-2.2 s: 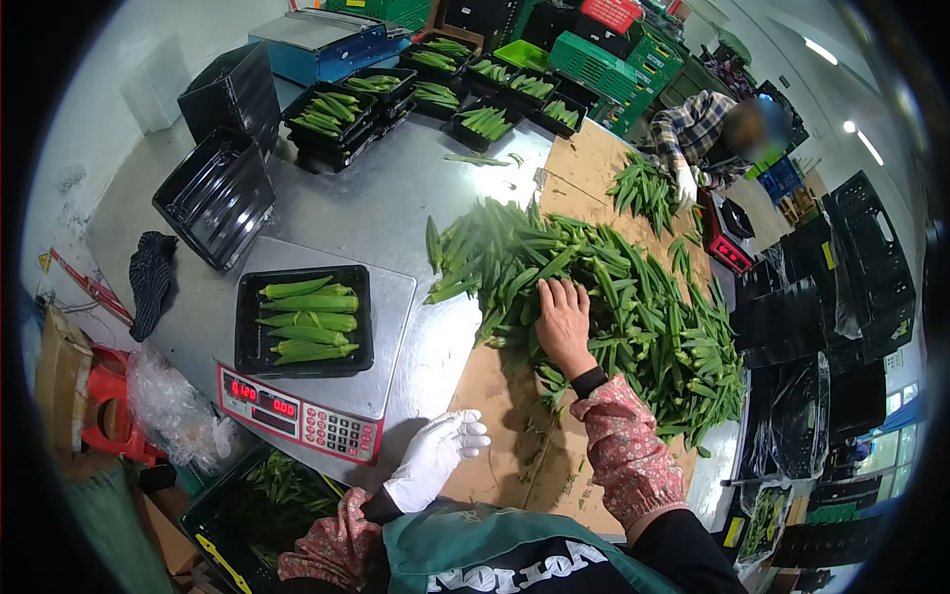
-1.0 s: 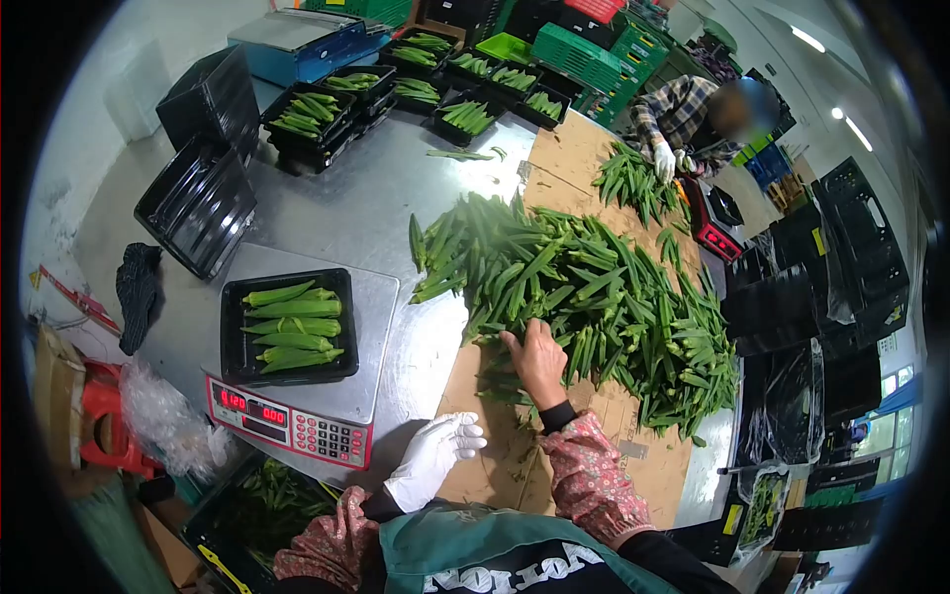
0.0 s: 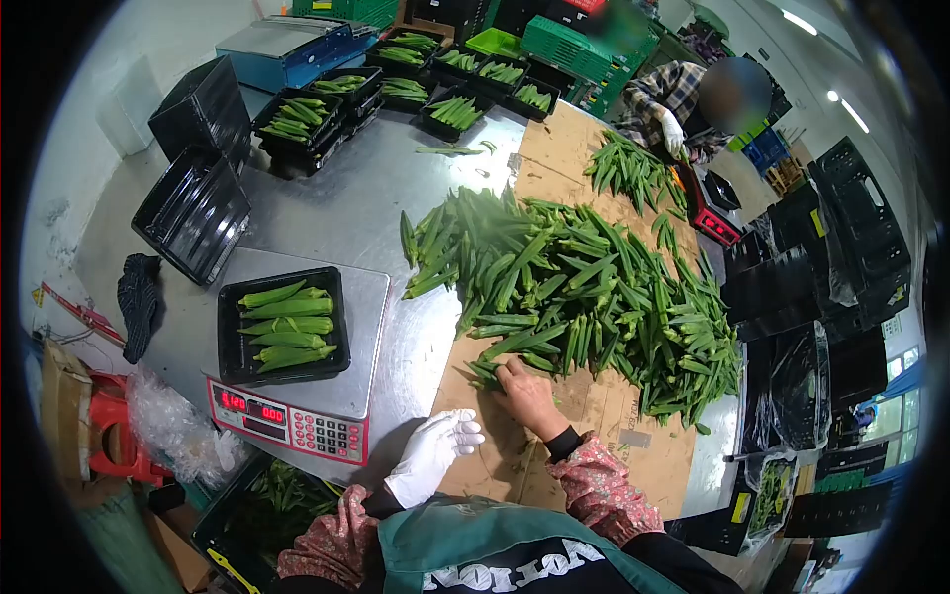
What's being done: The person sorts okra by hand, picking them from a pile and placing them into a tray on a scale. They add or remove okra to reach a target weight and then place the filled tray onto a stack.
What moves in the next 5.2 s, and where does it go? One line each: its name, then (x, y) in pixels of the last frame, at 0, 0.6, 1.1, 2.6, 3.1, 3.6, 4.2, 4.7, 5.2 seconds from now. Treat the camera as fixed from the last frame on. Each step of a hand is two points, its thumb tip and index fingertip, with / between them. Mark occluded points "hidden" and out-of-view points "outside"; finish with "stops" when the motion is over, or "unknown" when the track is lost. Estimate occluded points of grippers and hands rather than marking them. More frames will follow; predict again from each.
handful of okra pods: (490, 374) (481, 395) (546, 436) (373, 409) (303, 330) (332, 359) (342, 341) (394, 412) (383, 366)
left hand: (453, 419)/(469, 418) (456, 420)/(465, 415) (457, 414)/(473, 406) (354, 454)/(366, 427) (342, 455)/(359, 440) (333, 448)/(351, 436) (346, 443)/(359, 429) (395, 459)/(408, 440) (319, 433)/(330, 428)
right hand: (494, 395)/(502, 374) (475, 411)/(487, 402) (545, 396)/(525, 394) (366, 447)/(371, 428) (279, 360)/(277, 330) (292, 357)/(288, 361) (276, 336)/(282, 335) (345, 422)/(342, 403) (377, 375)/(375, 359)

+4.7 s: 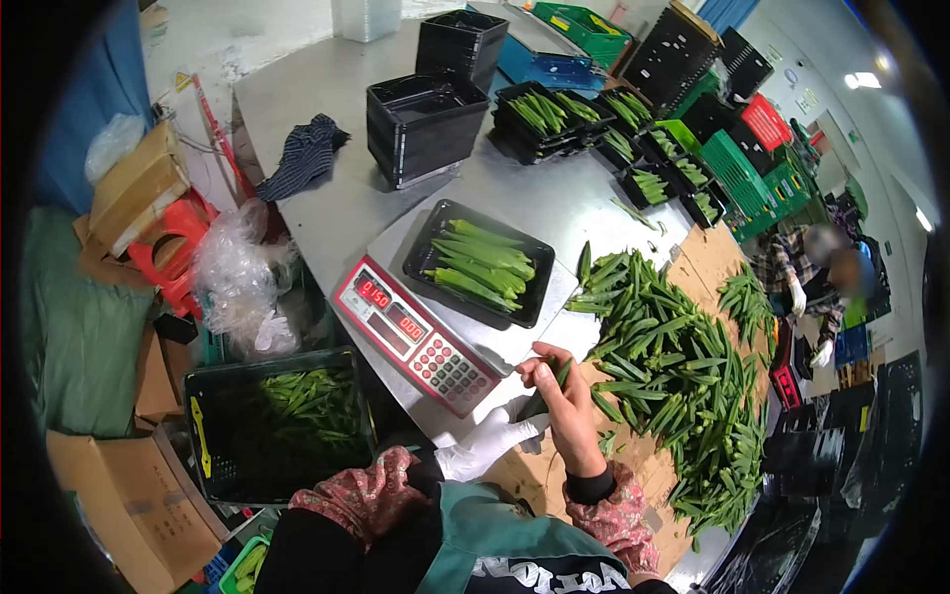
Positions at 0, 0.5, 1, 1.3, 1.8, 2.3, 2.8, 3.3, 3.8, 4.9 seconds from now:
handful of okra pods: (549, 383) (566, 342) (507, 280) (478, 270) stops
single okra pod: hidden (470, 341) (428, 331) (430, 336) (527, 381) (527, 406) (529, 410) (541, 404) stops
left hand: (547, 417)/(550, 410) (479, 365)/(488, 366) (443, 351)/(450, 350) (443, 356)/(456, 356) (522, 408)/(529, 425) (527, 430)/(536, 432) (536, 433)/(540, 433) (547, 425)/(549, 428) (552, 425)/(546, 434) (547, 424)/(553, 424)
right hand: (539, 365)/(531, 350) (593, 342)/(593, 330) (512, 286)/(517, 272) (522, 307)/(521, 294) (532, 378)/(536, 356) (569, 377)/(553, 385) (608, 432)/(619, 427) (627, 393)/(630, 382) (624, 375)/(633, 366) (589, 397)/(602, 389)

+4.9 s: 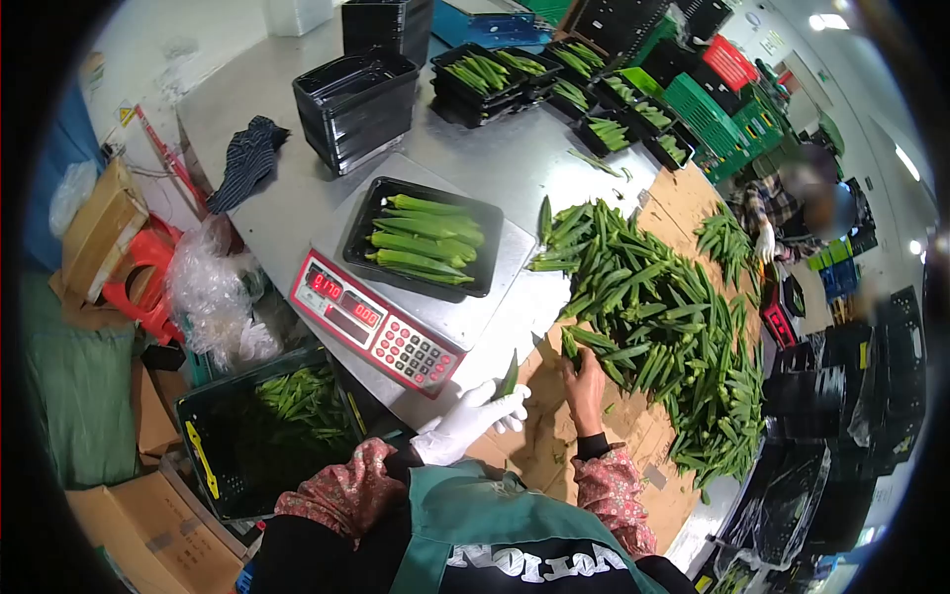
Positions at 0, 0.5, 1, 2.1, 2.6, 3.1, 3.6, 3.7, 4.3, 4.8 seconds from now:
black plastic tray: (423, 238) (423, 238) (423, 238) (423, 238) (423, 238) (423, 238) (423, 238) (423, 238) (436, 231) (537, 94)
single okra pod: (509, 376) (490, 364) (474, 360) (419, 229) hidden hidden hidden hidden hidden hidden
single okra pod: (570, 346) (552, 364) (505, 385) (417, 242) hidden hidden hidden hidden hidden hidden
left hand: (516, 397)/(525, 395) (503, 383)/(510, 388) (492, 378)/(504, 382) (455, 383)/(476, 379) (318, 301)/(339, 302) (381, 252)/(382, 234) (280, 208)/(292, 203) (274, 210)/(284, 205) (364, 219)/(370, 216) (276, 235)/(283, 232)
right hand: (566, 359)/(578, 350) (578, 354)/(540, 367) (519, 399)/(514, 392) (423, 251)/(421, 232) (588, 298)/(581, 297) (573, 292)/(562, 297) (543, 251)/(536, 258) (539, 248)/(532, 254) (501, 254)/(506, 258) (575, 123)/(568, 130)

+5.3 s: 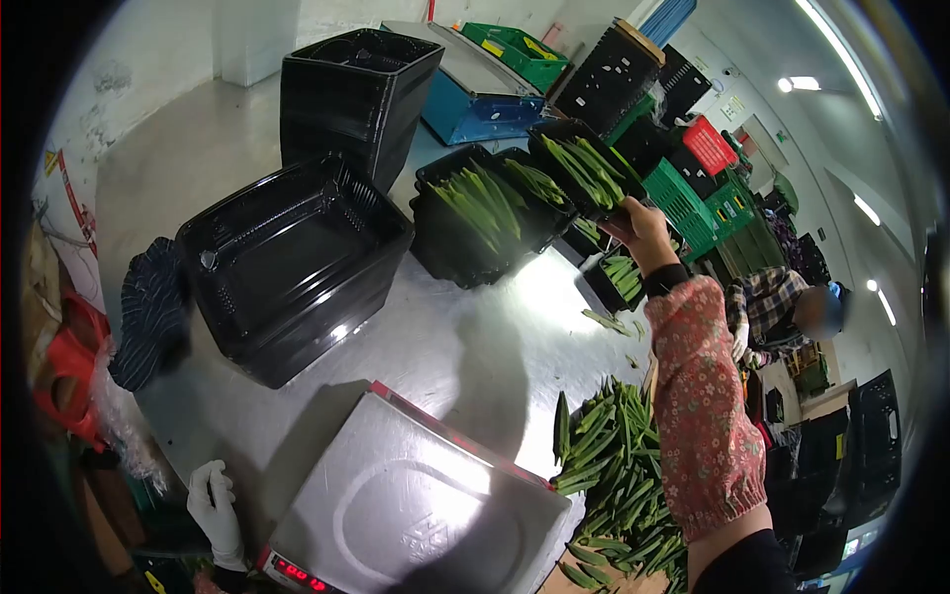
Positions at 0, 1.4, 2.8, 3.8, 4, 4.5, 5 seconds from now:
black plastic tray: (585, 169) (556, 179) stops
black plastic tray: (289, 252) (292, 245) (460, 571) stops
left hand: (214, 472)/(220, 468) (303, 248)/(287, 235) outside outside outside outside outside
right hand: (623, 196)/(613, 202) outside (663, 575)/(668, 570) (648, 578)/(656, 574) outside (679, 561)/(685, 559) outside

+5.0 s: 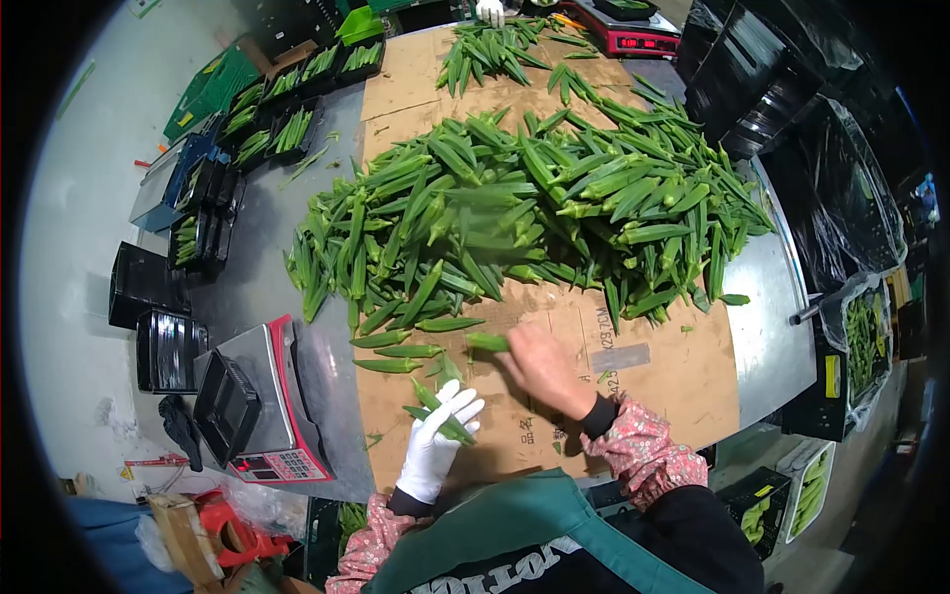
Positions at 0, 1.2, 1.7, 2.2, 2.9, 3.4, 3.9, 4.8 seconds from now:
left hand: (444, 405)/(456, 388) (409, 403)/(434, 385) (402, 408)/(424, 391) (410, 405)/(431, 388) (410, 402)/(431, 388) (409, 401)/(431, 388) stops
right hand: (504, 358)/(513, 347) (451, 413)/(451, 401) (560, 287)/(561, 266) (566, 297)/(564, 277) (515, 282)/(531, 268) (525, 285)/(537, 268) (509, 287)/(526, 275) (513, 285)/(524, 269)

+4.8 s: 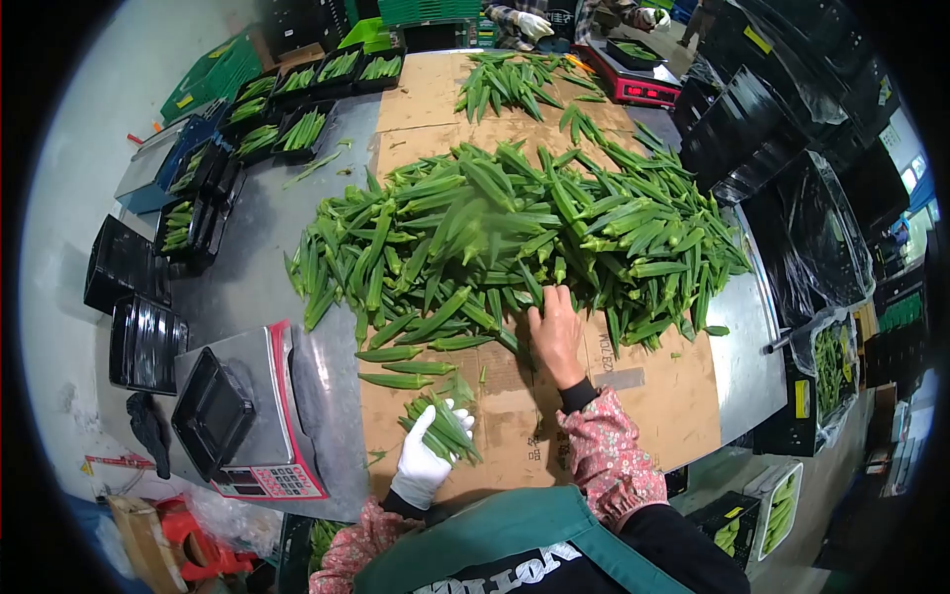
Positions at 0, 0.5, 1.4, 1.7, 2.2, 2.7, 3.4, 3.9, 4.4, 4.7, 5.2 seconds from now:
bunch of okra pods: (441, 428) (436, 431) (407, 459) (401, 455) (418, 464) (417, 469) (279, 435) (214, 421) (224, 421) stops
small bunch of okra pods: hidden hidden (579, 319) (568, 332) (463, 443) (467, 462) (260, 394) (197, 413) (205, 405) stops
left hand: (427, 410)/(447, 404) (421, 415)/(442, 409) (386, 449)/(407, 444) (377, 447)/(397, 440) (406, 462)/(426, 449) (411, 469)/(426, 456) (254, 457)/(263, 435) (190, 434)/(196, 429) (276, 464)/(294, 450) (375, 462)/(395, 452) (405, 491)/(423, 472)
right hand: (532, 307)/(544, 293) (541, 335)/(549, 322) (568, 335)/(586, 327) (556, 330)/(558, 331) (460, 452)/(449, 455) (457, 463)/(443, 458) (242, 450)/(240, 412) (188, 421)/(179, 402) (406, 367)/(410, 363) (501, 419)/(499, 418) (431, 377)/(428, 367)

